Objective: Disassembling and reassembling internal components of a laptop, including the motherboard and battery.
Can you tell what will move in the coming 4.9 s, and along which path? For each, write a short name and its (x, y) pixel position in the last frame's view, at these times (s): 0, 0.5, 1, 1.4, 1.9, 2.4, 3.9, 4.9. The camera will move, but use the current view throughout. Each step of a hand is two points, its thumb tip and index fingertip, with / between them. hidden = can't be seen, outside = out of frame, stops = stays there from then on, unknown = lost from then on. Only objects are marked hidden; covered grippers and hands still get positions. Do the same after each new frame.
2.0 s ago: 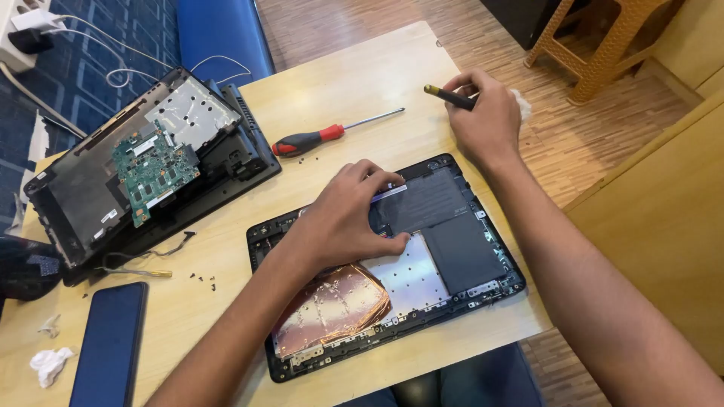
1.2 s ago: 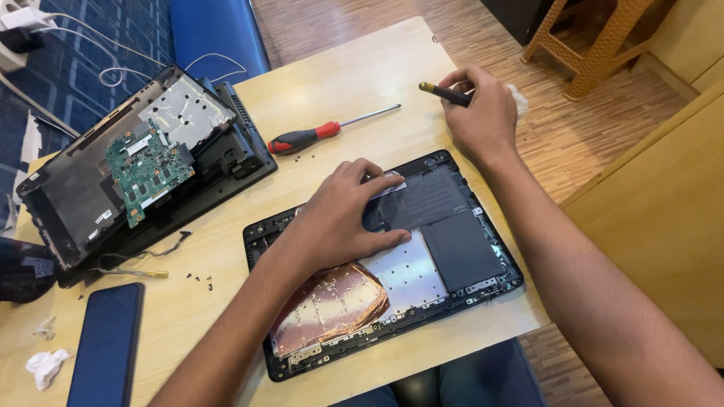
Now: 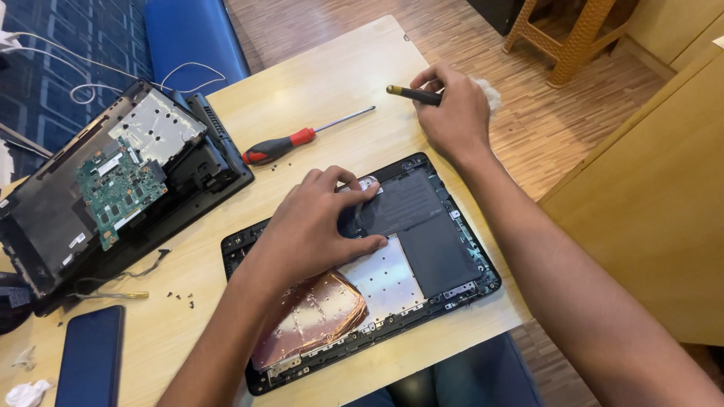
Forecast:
left hand: (385, 244)/(378, 188) (430, 272)/(426, 213) (429, 303)/(421, 212) (426, 305)/(417, 215) (431, 301)/(416, 214) (430, 302)/(418, 215) (318, 221)/(318, 200) (351, 255)/(346, 171)

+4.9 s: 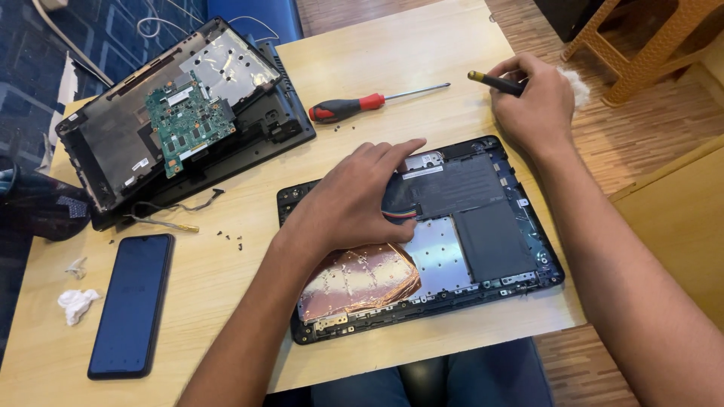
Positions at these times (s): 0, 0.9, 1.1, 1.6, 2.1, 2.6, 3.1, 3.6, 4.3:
black-handled paintbrush with fluffy bristles: (514, 88) (515, 88) (516, 89) (516, 89) (516, 90) (515, 87) (404, 47) (349, 49) (349, 49)
red and black screwdriver: (369, 103) (369, 103) (369, 103) (369, 103) (369, 103) (369, 103) (369, 103) (366, 102) (368, 51)
left hand: (411, 227)/(423, 142) (479, 279)/(486, 237) (482, 278)/(487, 236) (455, 233)/(483, 234) (443, 224)/(480, 227) (368, 139)/(384, 127) (325, 133)/(337, 126) (283, 110)/(301, 102) (304, 118)/(316, 113)
right hand: (502, 88)/(490, 81) (502, 92)/(488, 82) (502, 92)/(488, 83) (502, 91)/(488, 83) (503, 91)/(488, 84) (494, 91)/(488, 77) (410, 55)/(422, 39) (360, 114)/(358, 97) (358, 51)/(378, 20)

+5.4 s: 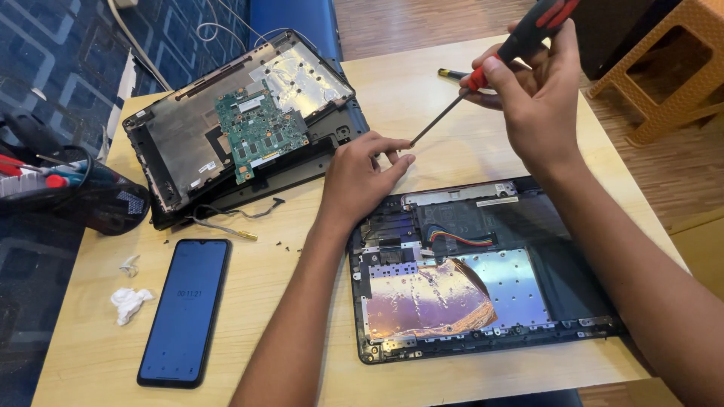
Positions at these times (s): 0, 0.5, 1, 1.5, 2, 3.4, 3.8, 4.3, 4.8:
red and black screwdriver: (486, 72) (490, 70) (486, 69) (480, 72) (475, 78) (708, 174) (700, 182) hidden hidden
tiny black screw: (411, 145) (409, 143) (406, 143) (405, 142) (401, 146) (593, 231) (594, 228) hidden hidden
left hand: (412, 158)/(412, 146) (408, 148)/(411, 146) (401, 142)/(406, 146) (402, 144)/(405, 148) (391, 129)/(402, 121) (565, 295)/(578, 251) (620, 235)/(614, 182) outside outside
right hand: (489, 57)/(516, 35) (492, 56)/(522, 30) (489, 58)/(519, 29) (477, 67)/(512, 27) (469, 72)/(513, 19) (692, 177)/outside (644, 175)/outside (653, 167)/(704, 158) (722, 216)/outside

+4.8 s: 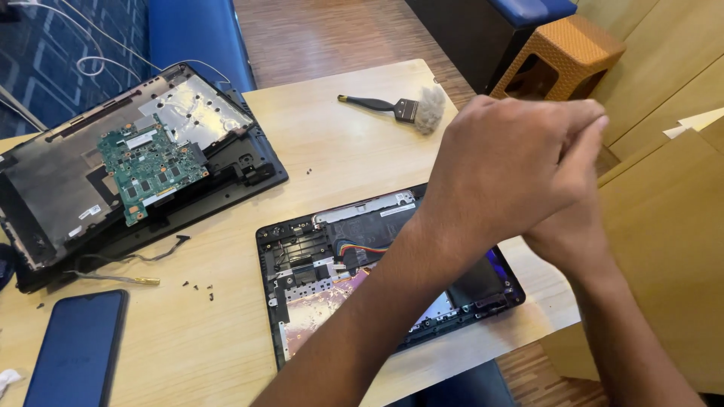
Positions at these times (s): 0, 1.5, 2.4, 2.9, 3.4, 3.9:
red and black screwdriver: hidden (554, 133) (528, 117) (336, 122) (391, 114) (472, 85)
tiny black screw: (310, 170) (310, 170) (310, 170) (303, 175) (319, 164) (363, 130)
left hand: (592, 130)/(567, 154) (589, 121)/(616, 95) outside/(443, 30) (312, 28)/(324, 35) (317, 82)/(338, 73) (362, 139)/(367, 144)
right hand: (557, 202)/(569, 195) (528, 182)/(520, 168) (537, 99)/(552, 88) (328, 119)/(342, 102) (397, 101)/(417, 81) (485, 59)/(508, 50)

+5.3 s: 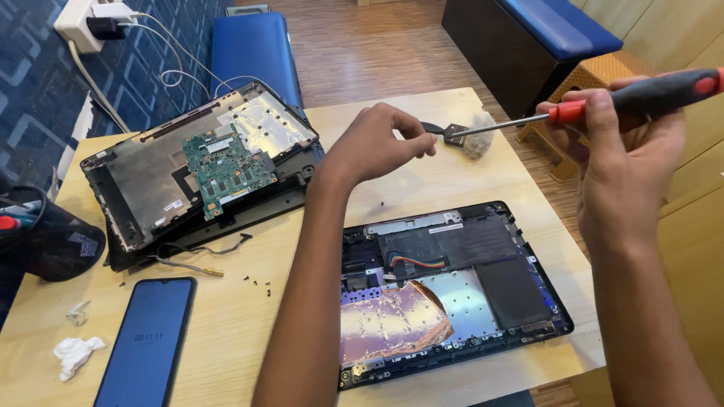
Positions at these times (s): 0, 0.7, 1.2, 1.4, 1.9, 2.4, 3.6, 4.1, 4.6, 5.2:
red and black screwdriver: (571, 112) (572, 114) (569, 110) (567, 110) (573, 112) (569, 113) (560, 110) (617, 182) (695, 261) (591, 166)
tiny black screw: (446, 136) (446, 141) (444, 135) (445, 136) (446, 136) (443, 140) (442, 140) (506, 205) (546, 280) (508, 210)
left hand: (433, 138)/(430, 162) (445, 153)/(440, 152) (443, 139)/(446, 150) (446, 149)/(446, 152) (450, 144)/(447, 151) (447, 148)/(442, 157) (442, 151)/(446, 144) (463, 201)/(472, 161) (499, 304)/(516, 208) (470, 241)/(470, 172)
right hand: (600, 92)/(619, 88) (596, 95)/(621, 89) (595, 92)/(624, 85) (593, 92)/(623, 84) (600, 93)/(630, 87) (590, 96)/(632, 83) (567, 91)/(628, 73) (641, 165)/(669, 142) outside (594, 150)/(624, 133)

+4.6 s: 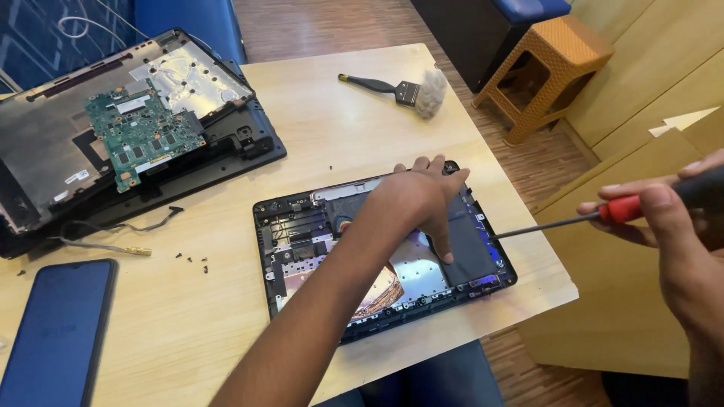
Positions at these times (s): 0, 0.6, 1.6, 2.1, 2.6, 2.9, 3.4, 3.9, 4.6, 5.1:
red and black screwdriver: (626, 209) (536, 118) (445, 123) (450, 114) hidden hidden hidden hidden (455, 68) (389, 84)
tiny black screw: (492, 237) (456, 169) (396, 180) (395, 181) hidden hidden hidden hidden hidden hidden
left hand: (449, 265)/(466, 169) (420, 203)/(421, 133) (371, 206)/(378, 151) (445, 67)/(458, 25) (482, 37)/(496, 39) (502, 48)/(517, 28) (508, 48)/(520, 7) (502, 45)/(507, 21) (490, 32)/(499, 14) (310, 159)/(313, 164)
right hand: (659, 176)/(678, 170) (539, 101)/(567, 82) (437, 115)/(467, 92) (421, 108)/(454, 73) (420, 108)/(433, 64) (438, 127)/(430, 121) (446, 117)/(465, 130) (450, 117)/(474, 132) (440, 120)/(432, 100) (384, 81)/(398, 63)

